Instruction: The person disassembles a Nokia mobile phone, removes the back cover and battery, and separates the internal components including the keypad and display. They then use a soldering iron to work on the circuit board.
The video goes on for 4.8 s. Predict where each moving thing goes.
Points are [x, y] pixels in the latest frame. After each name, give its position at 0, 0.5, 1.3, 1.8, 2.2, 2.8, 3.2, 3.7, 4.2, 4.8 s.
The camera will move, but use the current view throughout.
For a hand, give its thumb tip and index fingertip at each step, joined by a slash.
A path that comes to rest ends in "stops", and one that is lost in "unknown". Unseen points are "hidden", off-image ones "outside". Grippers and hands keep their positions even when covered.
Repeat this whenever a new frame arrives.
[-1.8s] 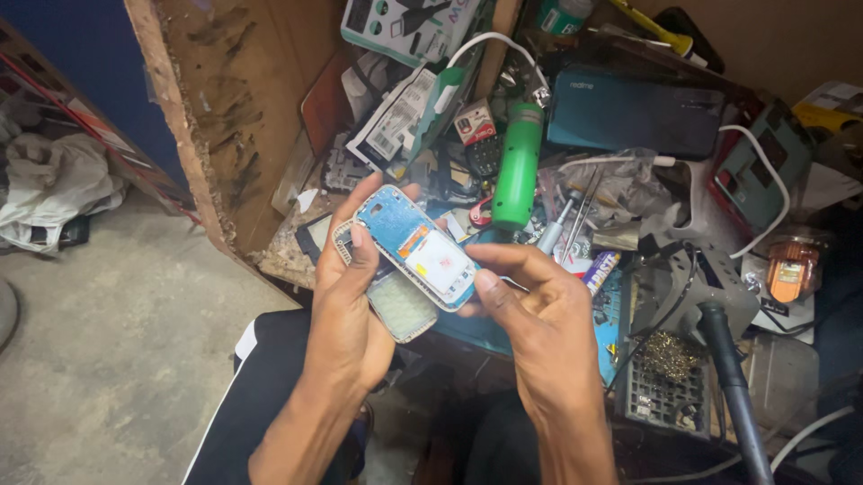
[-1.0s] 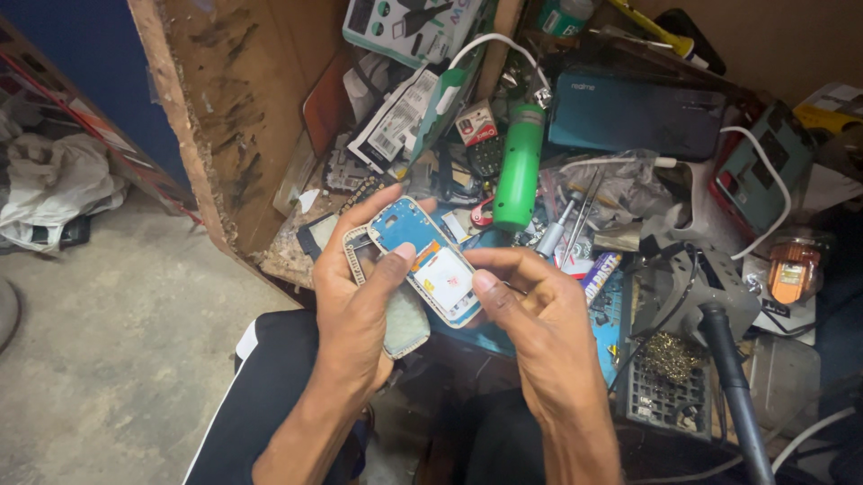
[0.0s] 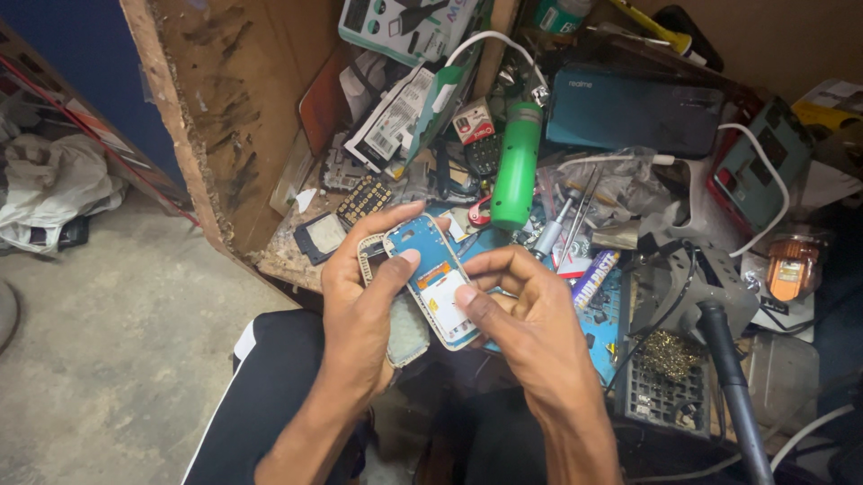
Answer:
phone body with blue circuit board and display: [436, 280] [443, 276] [435, 269] [430, 272] [430, 275] [479, 313] [480, 306] [474, 295] [478, 289] [482, 289]
gold phone front cover with keypad: [398, 310] [398, 296] [395, 291] [400, 305] [402, 308] [445, 337] [445, 334] [438, 322] [432, 321] [428, 323]
left hand: [416, 257]/[418, 207] [350, 224]/[415, 192] [353, 224]/[405, 193] [372, 224]/[414, 187] [379, 227]/[415, 195] [439, 258]/[476, 234] [435, 257]/[473, 225] [433, 255]/[465, 215] [454, 258]/[460, 219] [454, 259]/[458, 225]
right hand: [458, 293]/[463, 274] [469, 289]/[466, 268] [461, 286]/[463, 262] [471, 287]/[458, 260] [459, 325]/[457, 279] [489, 270]/[487, 255] [513, 257]/[510, 239] [485, 277]/[478, 259] [489, 272]/[484, 248] [495, 267]/[485, 249]

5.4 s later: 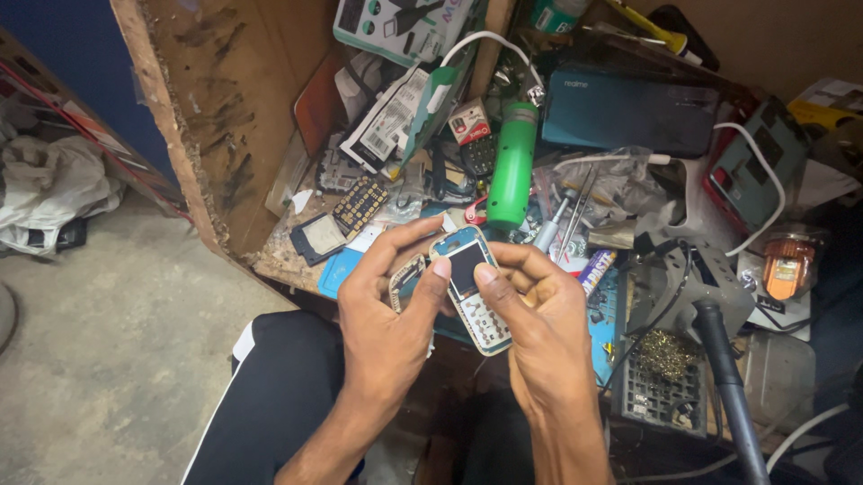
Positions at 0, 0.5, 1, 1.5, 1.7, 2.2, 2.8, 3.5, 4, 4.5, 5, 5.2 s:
phone body with blue circuit board and display: [475, 290] [470, 287] [451, 276] [435, 277] [433, 273] [419, 270] [437, 282] [427, 281] [416, 275] [424, 278] stops
gold phone front cover with keypad: [406, 284] [413, 319] [411, 296] [413, 284] [426, 298] [398, 284] [434, 281] [429, 280] [451, 267] [429, 274] stops
left hand: [445, 262]/[439, 222] [424, 244]/[434, 226] [345, 228]/[410, 216] [371, 229]/[407, 189] [396, 235]/[407, 189] [417, 240]/[399, 221] [388, 227]/[432, 191] [376, 229]/[413, 189] [361, 224]/[412, 183] [362, 223]/[406, 183] stops
right hand: [482, 271]/[474, 249] [475, 272]/[471, 246] [447, 275]/[454, 247] [428, 282]/[436, 253] [427, 284]/[435, 255] [410, 295]/[413, 250] [456, 277]/[453, 239] [406, 310]/[445, 238] [439, 289]/[460, 235] [413, 298]/[435, 242] [407, 295]/[437, 241] [408, 294]/[444, 245]

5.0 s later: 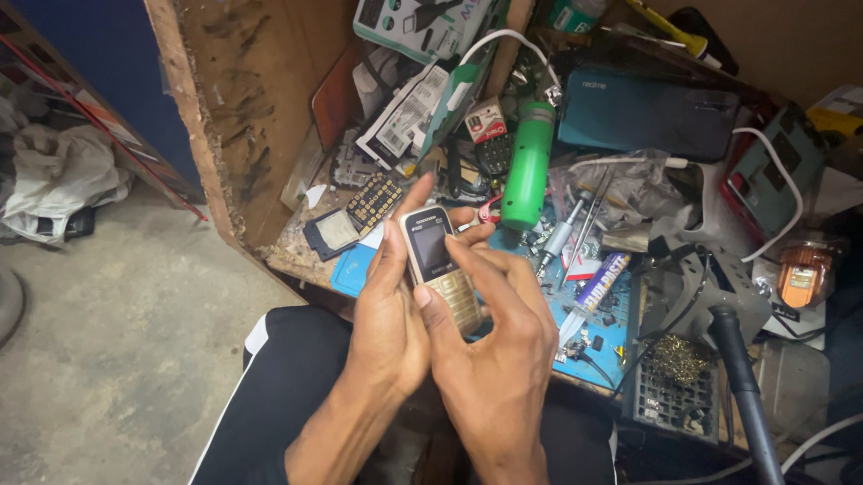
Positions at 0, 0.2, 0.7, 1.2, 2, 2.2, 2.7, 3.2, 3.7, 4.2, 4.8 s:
phone body with blue circuit board and display: [438, 275] [438, 275] [429, 272] [435, 263] [424, 249] [433, 246] [443, 248] [457, 251] [458, 244] [465, 245] [464, 251]
gold phone front cover with keypad: [441, 271] [441, 271] [429, 271] [434, 263] [420, 250] [429, 249] [441, 249] [454, 255] [452, 259] [461, 263] [464, 270]
left hand: [380, 221]/[427, 181] [386, 221]/[429, 182] [409, 224]/[431, 180] [405, 221]/[438, 185] [370, 215]/[392, 208] [377, 214]/[397, 196] [416, 228]/[410, 198] [426, 233]/[424, 208] [396, 227]/[416, 221] [397, 230]/[418, 226] [439, 252]/[434, 238]
right hand: [422, 294]/[453, 241] [423, 293]/[460, 245] [437, 288]/[451, 246] [455, 279]/[462, 244] [447, 289]/[456, 253] [462, 278]/[468, 248] [483, 271]/[484, 242] [502, 262]/[500, 240] [492, 267]/[497, 238] [512, 265]/[492, 243] [514, 268]/[493, 248]

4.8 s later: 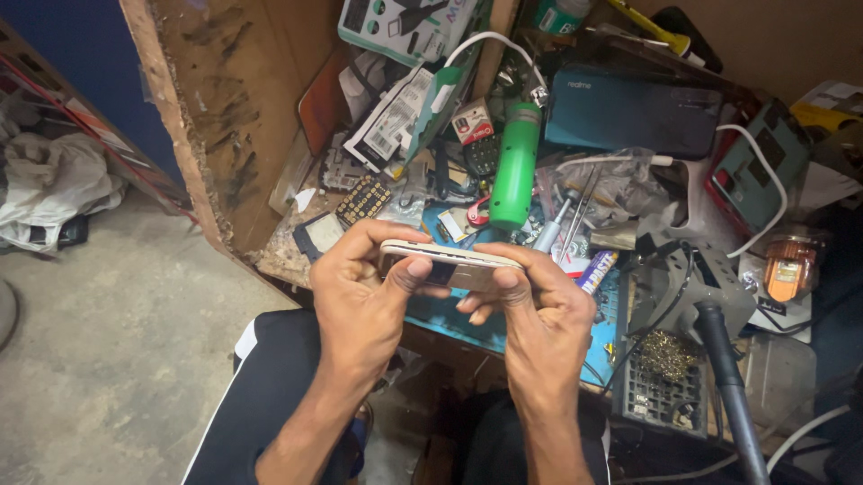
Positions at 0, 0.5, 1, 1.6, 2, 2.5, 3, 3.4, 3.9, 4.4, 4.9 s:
phone body with blue circuit board and display: [452, 252] [459, 263] [463, 266] [448, 262] [462, 257] [445, 258] [460, 268] [443, 267] [441, 278] [425, 251] [442, 261]
gold phone front cover with keypad: [452, 271] [458, 275] [461, 274] [448, 272] [462, 273] [443, 273] [457, 270] [443, 269] [452, 275] [420, 260] [441, 270]
left hand: [426, 253]/[422, 240] [436, 264]/[430, 252] [466, 289]/[448, 245] [451, 264]/[435, 259] [426, 243]/[454, 240] [401, 228]/[415, 240] [420, 237]/[439, 222] [417, 237]/[424, 212] [409, 251]/[436, 187] [376, 231]/[381, 216] [439, 261]/[421, 241]
right hand: [501, 268]/[481, 249] [482, 273]/[481, 254] [484, 276]/[486, 262] [472, 271]/[471, 258] [520, 258]/[490, 255] [500, 262]/[472, 260] [503, 261]/[477, 263] [480, 271]/[457, 272] [486, 271]/[457, 289] [431, 289]/[438, 250] [462, 279]/[461, 255]

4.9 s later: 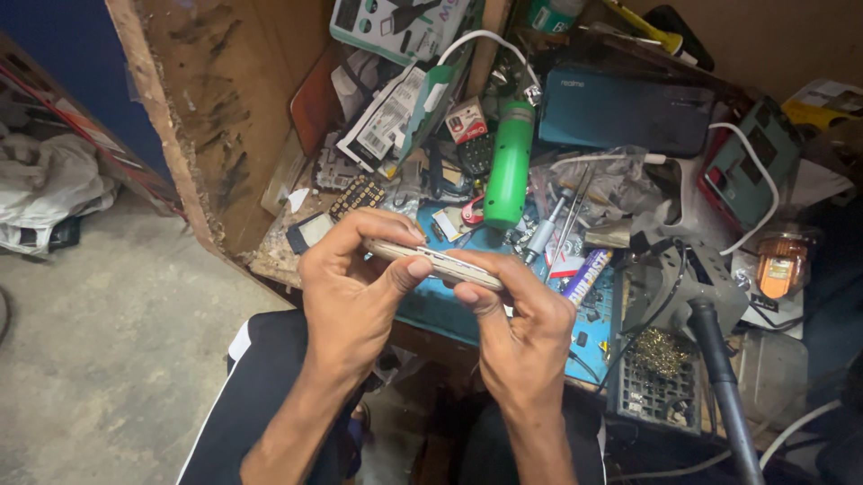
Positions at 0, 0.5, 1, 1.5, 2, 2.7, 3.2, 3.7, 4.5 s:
phone body with blue circuit board and display: [434, 259] [430, 265] [454, 277] [459, 277] [444, 271] [473, 261] [448, 265] stops
gold phone front cover with keypad: [433, 268] [430, 273] [453, 283] [459, 283] [444, 278] [469, 266] [446, 269] stops
left hand: [430, 259]/[413, 239] [426, 262]/[403, 249] [459, 285]/[446, 259] [456, 274]/[440, 265] [439, 265]/[426, 257] [430, 252]/[451, 257] [451, 275]/[455, 258] [430, 265]/[440, 235] [446, 264]/[442, 257]
right hand: [454, 277]/[453, 253] [450, 282]/[450, 253] [464, 283]/[463, 263] [456, 281]/[460, 259] [470, 281]/[482, 263] [463, 277]/[483, 251] [458, 278]/[470, 260] [450, 278]/[458, 257] [445, 274]/[459, 262]

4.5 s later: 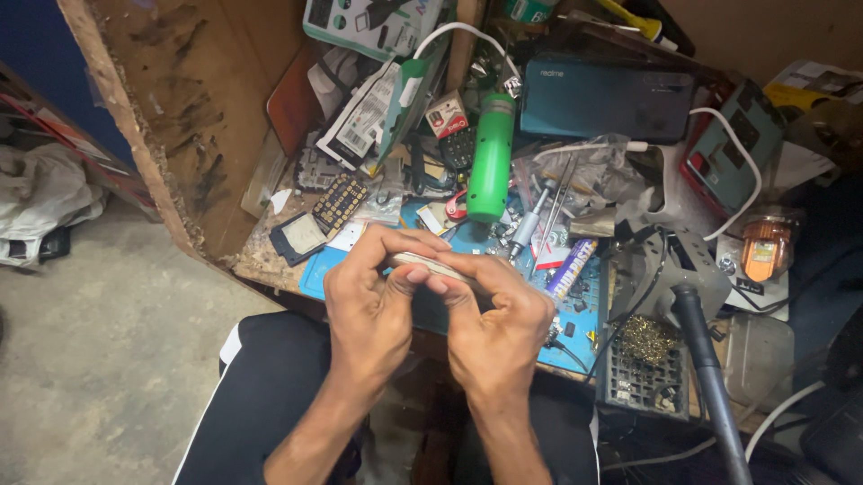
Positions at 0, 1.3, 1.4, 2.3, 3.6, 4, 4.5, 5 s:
phone body with blue circuit board and display: [429, 263] [433, 262] [434, 262] [424, 257] [453, 268] [445, 262] [446, 260] [449, 267]
gold phone front cover with keypad: [429, 268] [433, 268] [434, 268] [424, 264] [453, 272] [445, 268] [446, 265] [449, 273]
left hand: [428, 259]/[426, 252] [419, 252]/[412, 240] [416, 248]/[410, 244] [407, 241]/[406, 236] [472, 282]/[473, 239] [452, 265]/[430, 241] [449, 265]/[434, 248] [431, 274]/[426, 264]
right hand: [430, 269]/[445, 256] [438, 279]/[439, 242] [436, 273]/[435, 244] [442, 270]/[438, 236] [453, 266]/[452, 261] [483, 274]/[459, 249] [471, 271]/[450, 218] [445, 265]/[442, 239]

